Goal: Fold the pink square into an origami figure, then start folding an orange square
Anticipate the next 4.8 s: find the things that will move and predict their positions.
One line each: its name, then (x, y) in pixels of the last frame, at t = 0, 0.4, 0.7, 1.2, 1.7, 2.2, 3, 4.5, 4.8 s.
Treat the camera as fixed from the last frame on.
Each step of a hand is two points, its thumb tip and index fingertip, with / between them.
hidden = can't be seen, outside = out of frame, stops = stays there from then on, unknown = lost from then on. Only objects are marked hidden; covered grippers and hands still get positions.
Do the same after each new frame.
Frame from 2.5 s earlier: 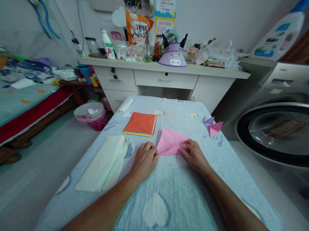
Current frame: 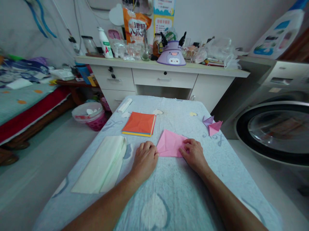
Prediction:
left hand: (156, 154)/(157, 154) (156, 153)/(157, 154) (156, 154)/(157, 154) (156, 154)/(156, 154) (156, 154)/(156, 153) (156, 154)/(157, 153) (162, 163)/(167, 157) stops
right hand: (180, 148)/(183, 154) (183, 147)/(183, 152) (182, 147)/(184, 152) (182, 147)/(184, 151) (181, 146)/(184, 151) (182, 146)/(183, 150) (172, 151)/(176, 149) (184, 152)/(190, 135) (190, 152)/(195, 135)

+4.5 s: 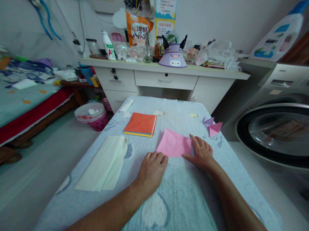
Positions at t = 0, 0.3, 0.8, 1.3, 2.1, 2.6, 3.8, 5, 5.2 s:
pink origami paper: (174, 144) (174, 144) (174, 144) (167, 145) (170, 147) (172, 142) (171, 145) stops
left hand: (163, 165)/(167, 159) (162, 165)/(167, 159) (163, 162)/(167, 160) (167, 159)/(171, 144) (164, 164)/(171, 164) (159, 159)/(165, 158) (156, 158)/(159, 158) (157, 155)/(157, 157) (157, 155)/(157, 156)
right hand: (184, 153)/(190, 136) (190, 153)/(196, 136) (185, 151)/(185, 148) (179, 156)/(180, 155) (181, 161)/(175, 154) (188, 153)/(182, 152) (178, 156)/(179, 159) (178, 154)/(183, 158) (178, 152)/(183, 156)

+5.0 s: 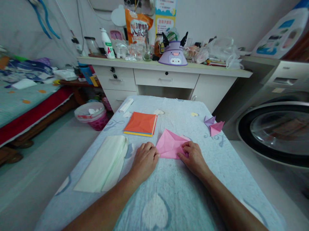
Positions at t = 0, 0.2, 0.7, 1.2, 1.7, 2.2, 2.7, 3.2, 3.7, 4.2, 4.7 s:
left hand: (157, 154)/(157, 156) (157, 154)/(157, 156) (157, 154)/(157, 154) (157, 154)/(156, 154) (159, 155)/(162, 153) (169, 171)/(170, 163) (166, 173)/(166, 161) (158, 176)/(156, 161) (158, 176)/(161, 164) (152, 157)/(154, 156) (153, 158)/(154, 157)
right hand: (179, 153)/(184, 158) (179, 152)/(184, 156) (180, 150)/(184, 155) (180, 150)/(184, 155) (181, 150)/(183, 149) (178, 153)/(173, 153) (174, 159)/(168, 159) (168, 167)/(163, 158) (168, 168)/(163, 158) (173, 155)/(168, 151) (179, 151)/(180, 148)

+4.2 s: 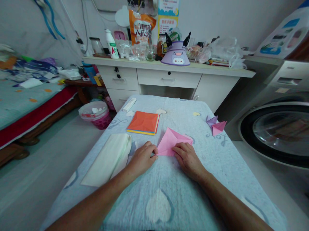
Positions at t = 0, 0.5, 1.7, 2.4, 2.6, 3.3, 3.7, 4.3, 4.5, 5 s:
left hand: (154, 156)/(157, 155) (155, 156)/(156, 156) (154, 154)/(158, 151) (174, 182)/(176, 163) (174, 181)/(175, 162) (171, 183)/(173, 161) (170, 187)/(173, 161) (162, 193)/(165, 160) (161, 191)/(163, 160) (173, 191)/(173, 162)
right hand: (175, 154)/(171, 150) (181, 150)/(182, 147) (181, 149)/(183, 152) stops

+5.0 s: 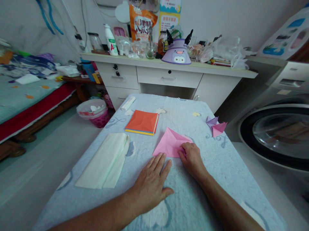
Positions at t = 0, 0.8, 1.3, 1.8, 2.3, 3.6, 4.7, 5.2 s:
pink origami paper: (172, 143) (172, 144) (171, 143) (171, 143) (173, 144) (174, 144) (178, 141) (176, 142)
left hand: (171, 193)/(172, 163) (163, 200)/(169, 164) (168, 188)/(170, 169) (173, 181)/(171, 160) (174, 176)/(170, 159) (168, 160)/(173, 143) (165, 154)/(169, 157) (161, 154)/(165, 155)
right hand: (180, 150)/(180, 152) (182, 149)/(181, 143) (171, 153)/(175, 153) (172, 154)/(177, 150) (184, 153)/(190, 143) (188, 144)/(187, 138) (183, 155)/(188, 134) (188, 157)/(178, 150)

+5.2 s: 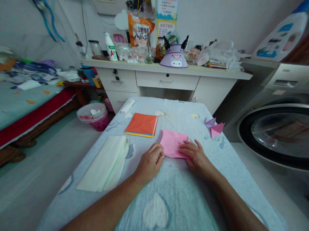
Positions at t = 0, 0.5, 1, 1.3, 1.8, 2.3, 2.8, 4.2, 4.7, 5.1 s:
left hand: (161, 156)/(165, 157) (161, 158)/(163, 160) (159, 158)/(161, 160) (157, 156)/(158, 158) (157, 155)/(157, 157) (159, 158)/(166, 155) (176, 178)/(178, 163) (171, 194)/(172, 168) (171, 194)/(170, 168) (175, 175)/(172, 162)
right hand: (187, 158)/(177, 152) (183, 161)/(180, 161) (182, 155)/(184, 159) (181, 153)/(185, 158) (182, 152)/(187, 157) (182, 151)/(185, 155) (183, 151)/(184, 148) (177, 155)/(176, 154) (175, 155)/(175, 153) (172, 155)/(176, 152)

